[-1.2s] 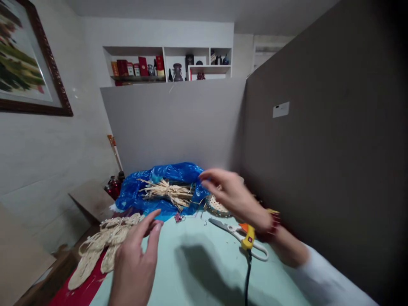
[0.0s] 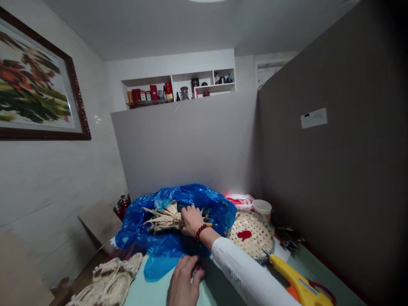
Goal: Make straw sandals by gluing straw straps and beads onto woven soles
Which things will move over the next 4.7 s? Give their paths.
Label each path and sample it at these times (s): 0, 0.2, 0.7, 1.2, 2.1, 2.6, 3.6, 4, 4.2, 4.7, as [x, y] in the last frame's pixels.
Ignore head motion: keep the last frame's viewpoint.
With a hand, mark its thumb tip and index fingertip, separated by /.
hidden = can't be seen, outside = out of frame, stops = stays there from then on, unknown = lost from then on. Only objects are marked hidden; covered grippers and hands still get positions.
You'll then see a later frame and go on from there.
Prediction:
bundle of dried straw husks: [171, 219] [172, 213] [171, 215] [165, 221] [163, 221] [164, 220] [161, 224] stops
left hand: [202, 266]/[201, 259] [196, 259]/[195, 253] [181, 223]/[179, 221] unknown
right hand: [181, 221]/[183, 214] [183, 217]/[185, 209] [183, 221]/[184, 213] [173, 218]/[174, 213] [170, 208]/[171, 206] [168, 211]/[169, 208] [166, 223]/[167, 217] [165, 219]/[166, 215] [166, 215]/[168, 211] [164, 212]/[166, 208]

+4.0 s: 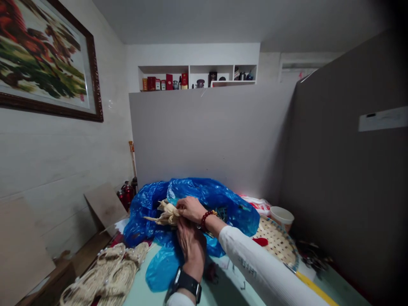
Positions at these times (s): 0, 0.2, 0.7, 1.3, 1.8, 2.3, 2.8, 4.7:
bundle of dried straw husks: [171, 215] [172, 213] [171, 213] [177, 214] [174, 214] [176, 215] [177, 214] [192, 219]
left hand: [198, 221]/[193, 213] [199, 221]/[193, 213] [197, 216]/[191, 210] [174, 206]/[169, 203] [174, 208]/[169, 205] [175, 206]/[172, 204] [180, 206]/[175, 202] [186, 208]/[178, 199]
right hand: [175, 211]/[176, 207] [177, 207]/[179, 203] [176, 204]/[178, 200] [175, 205]/[176, 200] [174, 210]/[175, 205] [176, 209]/[177, 204] [178, 208]/[178, 203] [210, 171]/[206, 176]

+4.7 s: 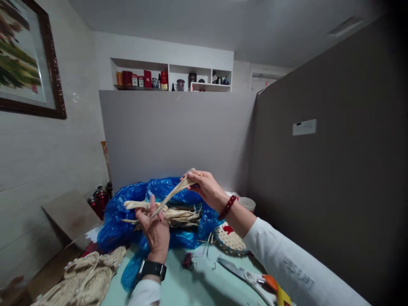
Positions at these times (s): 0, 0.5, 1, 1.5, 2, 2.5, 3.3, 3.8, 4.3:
wide pale straw husk strip: [172, 194] [203, 266] outside outside outside outside outside outside outside
left hand: [164, 207]/[156, 199] [165, 217]/[160, 209] [207, 269]/[206, 272] outside outside outside outside outside outside
right hand: [184, 171]/[181, 175] [217, 229]/[219, 231] outside outside outside outside outside outside outside

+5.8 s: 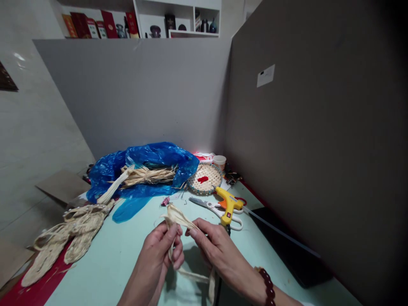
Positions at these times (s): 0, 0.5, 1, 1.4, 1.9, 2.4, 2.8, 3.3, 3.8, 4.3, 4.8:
wide pale straw husk strip: [185, 224] [172, 229] [186, 253] [188, 255] [190, 259] [189, 260] [190, 264] [192, 260] [188, 259] [184, 239] [160, 232]
left hand: [184, 221]/[180, 233] [159, 212]/[155, 227] [189, 228]/[183, 243] [193, 235]/[185, 245] [197, 240]/[192, 246] unknown
right hand: [189, 226]/[196, 244] [188, 246]/[190, 246] [185, 237]/[192, 245] [186, 246]/[193, 246] [190, 249]/[194, 246] [188, 248]/[193, 243] [192, 255]/[193, 247] [191, 247]/[192, 239] [185, 243]/[192, 248] [184, 244]/[191, 249] [182, 267]/[172, 263]

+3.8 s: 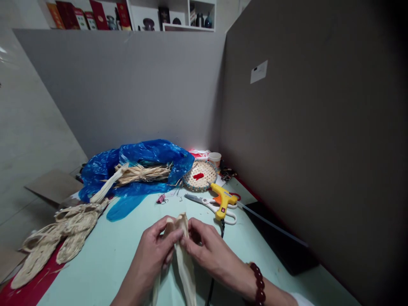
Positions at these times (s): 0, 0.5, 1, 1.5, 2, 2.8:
wide pale straw husk strip: [182, 253] [178, 234] [154, 229] [169, 236] [180, 237] [188, 233]
left hand: [185, 226]/[178, 234] [171, 214]/[172, 226] [149, 209]/[153, 211] [175, 215]/[178, 223] [187, 227]/[189, 244] [192, 231]/[187, 252]
right hand: [180, 238]/[187, 243] [178, 239]/[185, 244] [176, 262]/[167, 258] [178, 235]/[173, 227] [181, 234]/[177, 221] [189, 226]/[188, 227]

